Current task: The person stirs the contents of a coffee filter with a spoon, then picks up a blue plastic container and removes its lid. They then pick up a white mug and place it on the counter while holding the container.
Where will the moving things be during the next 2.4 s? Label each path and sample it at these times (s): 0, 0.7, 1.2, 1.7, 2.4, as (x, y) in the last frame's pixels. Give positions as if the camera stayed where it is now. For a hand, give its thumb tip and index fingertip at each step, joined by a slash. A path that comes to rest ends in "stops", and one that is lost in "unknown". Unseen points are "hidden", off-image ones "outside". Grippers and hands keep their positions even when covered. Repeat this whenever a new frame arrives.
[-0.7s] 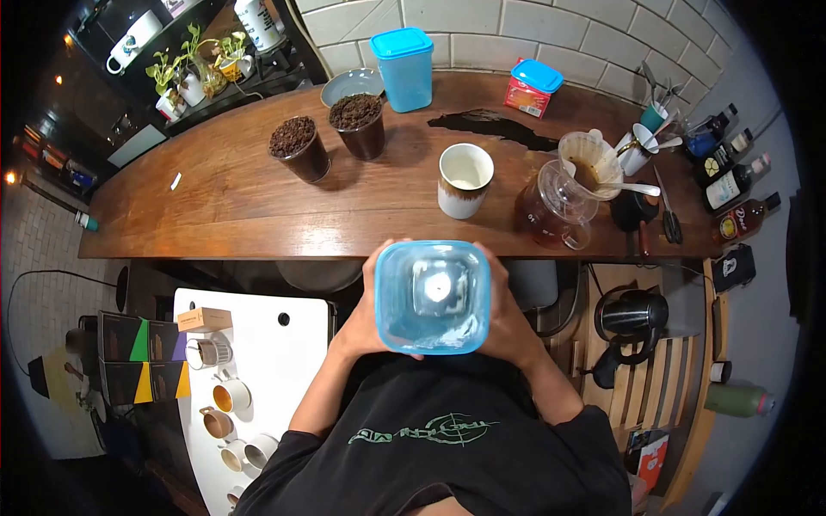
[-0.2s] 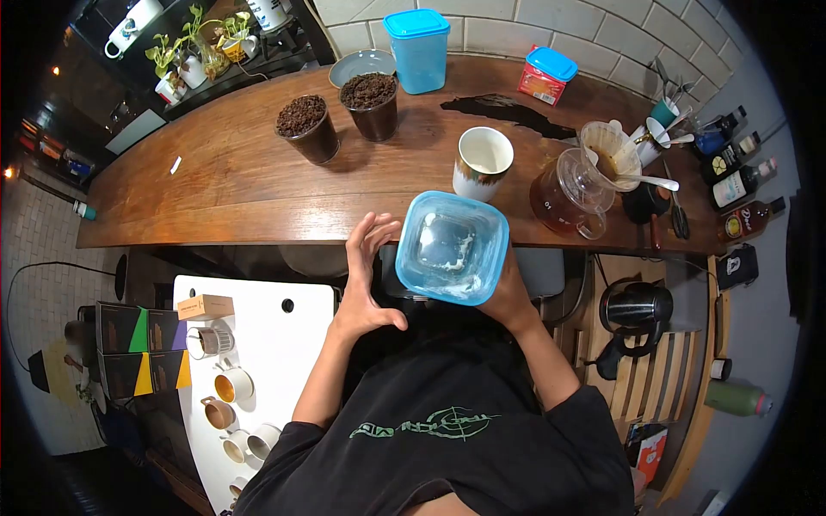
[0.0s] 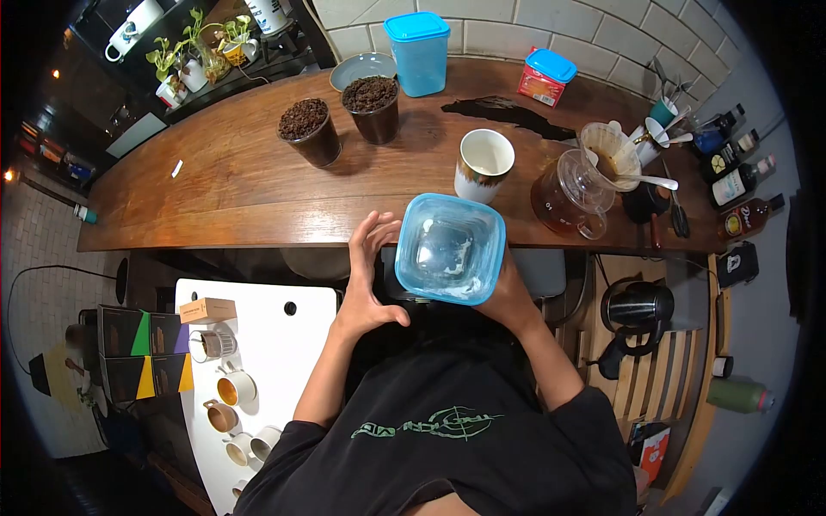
translucent blue plastic container: (449, 250) (468, 263) (484, 315) (476, 307) (465, 299)
left hand: (414, 334)/(370, 210) (411, 313)/(389, 213) (413, 260)/(448, 263) (434, 277)/(449, 267) (479, 353)/(456, 276)
right hand: (445, 284)/(473, 216) (448, 304)/(477, 235) (477, 324)/(516, 256) (479, 327)/(511, 261) (663, 272)/(665, 249)

